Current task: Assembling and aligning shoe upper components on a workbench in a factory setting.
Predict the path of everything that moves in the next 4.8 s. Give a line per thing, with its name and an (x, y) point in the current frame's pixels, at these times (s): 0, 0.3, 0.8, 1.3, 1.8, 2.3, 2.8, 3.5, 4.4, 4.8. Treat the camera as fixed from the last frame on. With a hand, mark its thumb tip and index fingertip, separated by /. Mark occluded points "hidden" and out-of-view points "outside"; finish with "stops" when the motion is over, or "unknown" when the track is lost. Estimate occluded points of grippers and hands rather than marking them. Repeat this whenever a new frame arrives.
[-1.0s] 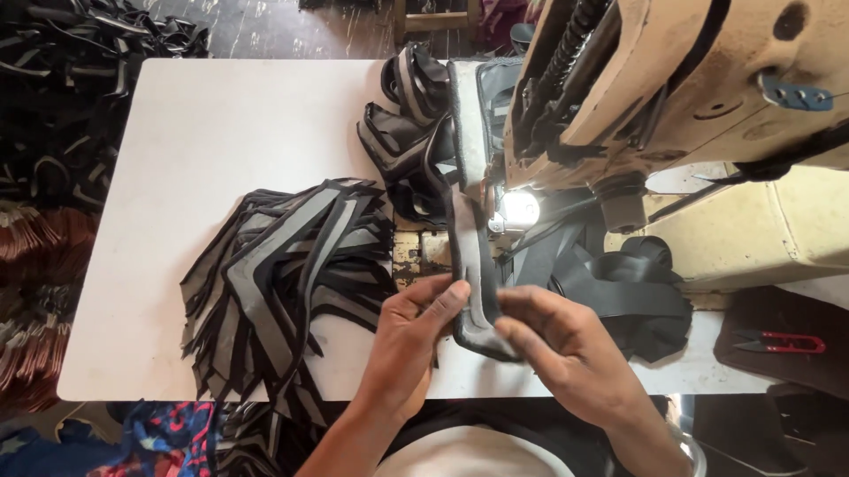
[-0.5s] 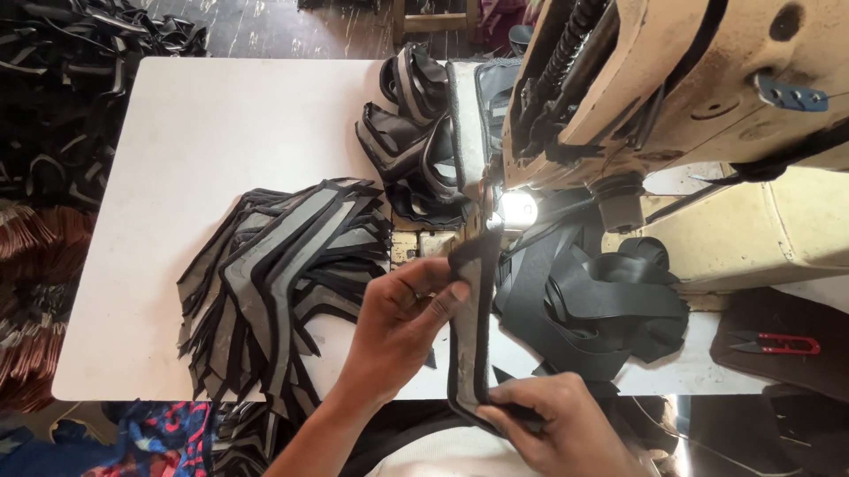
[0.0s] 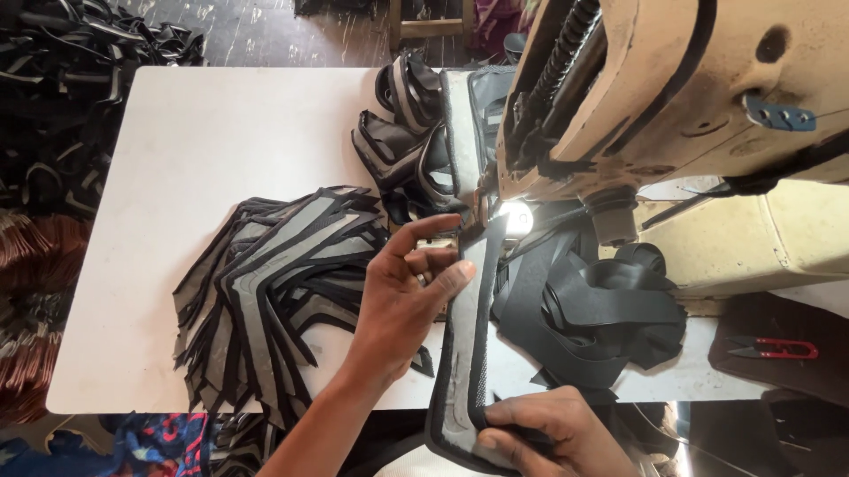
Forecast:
grey V-shaped strap with black backing: (460, 397) (464, 373) (469, 300) (476, 241) (469, 187) (472, 113) (420, 105) (415, 132) stops
grey V-shaped strap with black edges: (244, 282) (244, 282) (244, 282) (244, 282) (244, 282) (244, 282) (244, 282) (262, 280) (315, 297) (323, 295)
left hand: (468, 274)/(458, 216) (469, 242)/(454, 192) (463, 287)/(468, 251) (463, 252)/(457, 216) (457, 287)/(462, 261) (467, 251)/(464, 208) (443, 202)/(418, 149) (269, 270)/(264, 286) (314, 264)/(331, 281) (327, 275)/(341, 281)
right hand: (482, 445)/(484, 446) (481, 407)/(474, 404) (495, 331)/(485, 307) (494, 263)/(490, 257) (468, 320)/(464, 317) (486, 267)/(471, 268) (496, 296)/(511, 292) (527, 343)/(542, 329) (566, 346)/(555, 320) (551, 346)/(554, 336)

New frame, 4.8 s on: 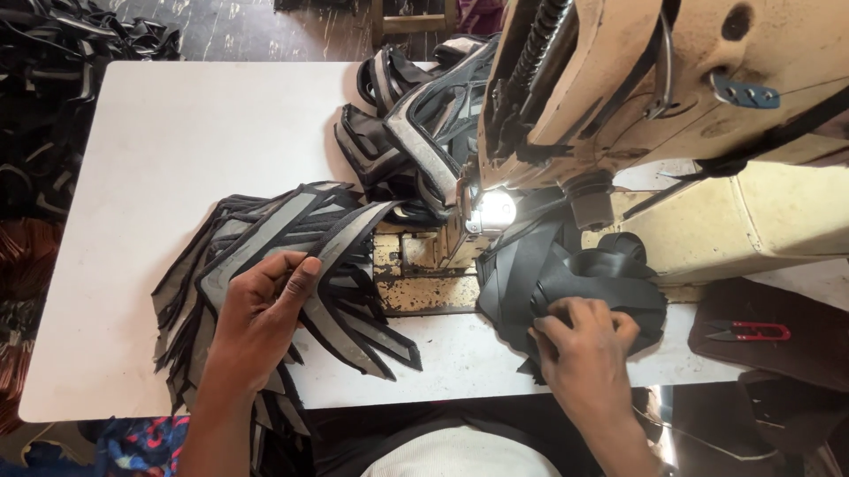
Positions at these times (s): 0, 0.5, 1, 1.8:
grey V-shaped strap with black edges: (309, 285) (301, 287) (424, 326) (382, 317)
black backing strip: (557, 298) (538, 317) (494, 300) (443, 314)
left hand: (314, 267)/(328, 274) (299, 260)/(319, 269) (410, 313)/(422, 299) (369, 321)/(367, 275)
right hand: (537, 335)/(540, 325) (551, 341)/(560, 331) (494, 326)/(500, 324) (716, 442)/(693, 409)

